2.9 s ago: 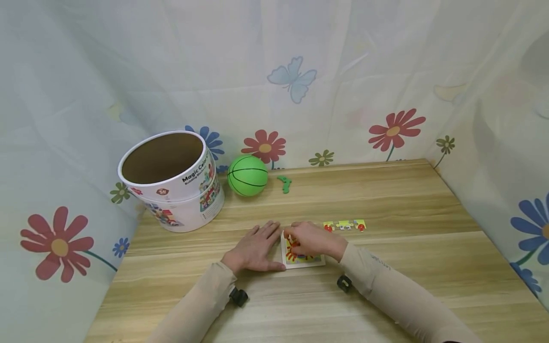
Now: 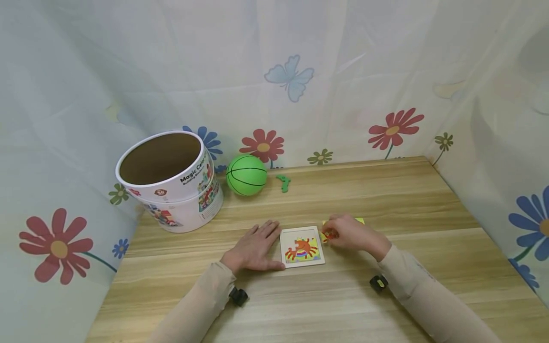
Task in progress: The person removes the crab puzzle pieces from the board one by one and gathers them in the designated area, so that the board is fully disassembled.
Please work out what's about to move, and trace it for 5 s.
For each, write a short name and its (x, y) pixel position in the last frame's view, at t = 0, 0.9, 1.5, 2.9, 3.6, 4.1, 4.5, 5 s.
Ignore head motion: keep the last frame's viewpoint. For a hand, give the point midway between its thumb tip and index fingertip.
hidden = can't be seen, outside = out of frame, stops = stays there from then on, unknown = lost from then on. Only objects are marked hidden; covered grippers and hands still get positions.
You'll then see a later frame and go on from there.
right hand: (319, 236) (325, 242) (326, 241) (311, 236) (298, 241) (294, 243) stops

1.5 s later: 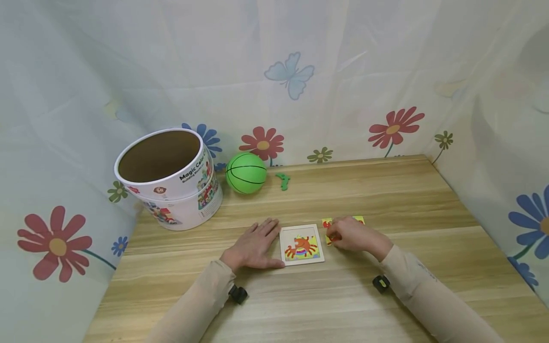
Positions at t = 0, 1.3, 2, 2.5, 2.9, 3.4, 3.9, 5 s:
right hand: (325, 240) (310, 235) (298, 239) (294, 242) stops

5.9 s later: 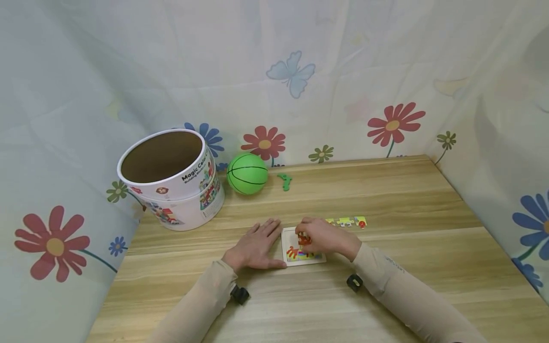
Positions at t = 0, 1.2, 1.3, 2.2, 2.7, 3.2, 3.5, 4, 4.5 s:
orange crab body puzzle piece: (304, 239) (317, 232) (320, 232) (338, 233) (344, 237) stops
right hand: (293, 240) (309, 233) (311, 234) (328, 236) (335, 238) (339, 241) (339, 241) (337, 240) (336, 238)

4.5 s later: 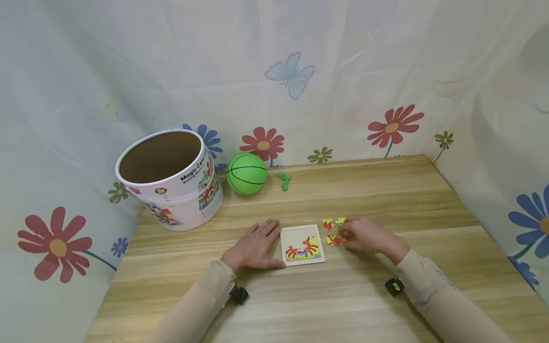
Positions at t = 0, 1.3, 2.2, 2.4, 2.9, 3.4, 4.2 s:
right hand: (335, 238) (310, 238) (302, 243) stops

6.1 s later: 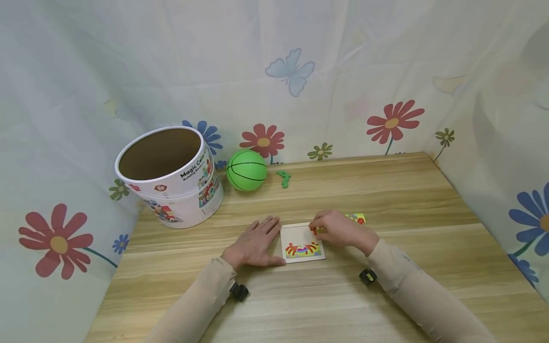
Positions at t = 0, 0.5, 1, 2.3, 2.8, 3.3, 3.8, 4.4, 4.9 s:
yellow and red crab puzzle piece: (317, 230) (328, 226) (340, 226) (362, 234) stops
right hand: (306, 231) (317, 227) (330, 227) (350, 235) (352, 236) (351, 236) (351, 236) (343, 235) (328, 234)

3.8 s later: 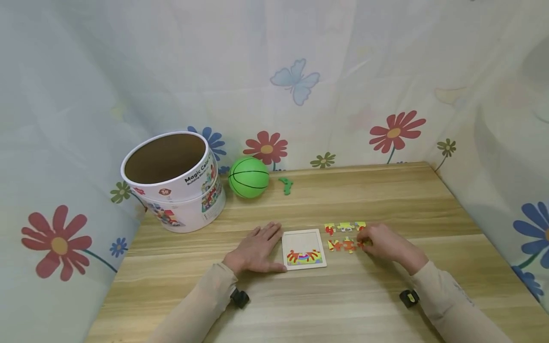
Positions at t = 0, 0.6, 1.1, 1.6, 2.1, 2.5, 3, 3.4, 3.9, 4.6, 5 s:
right hand: (352, 243) (345, 242) (330, 240) (317, 240) (305, 245) (298, 248) (291, 252) (290, 254) stops

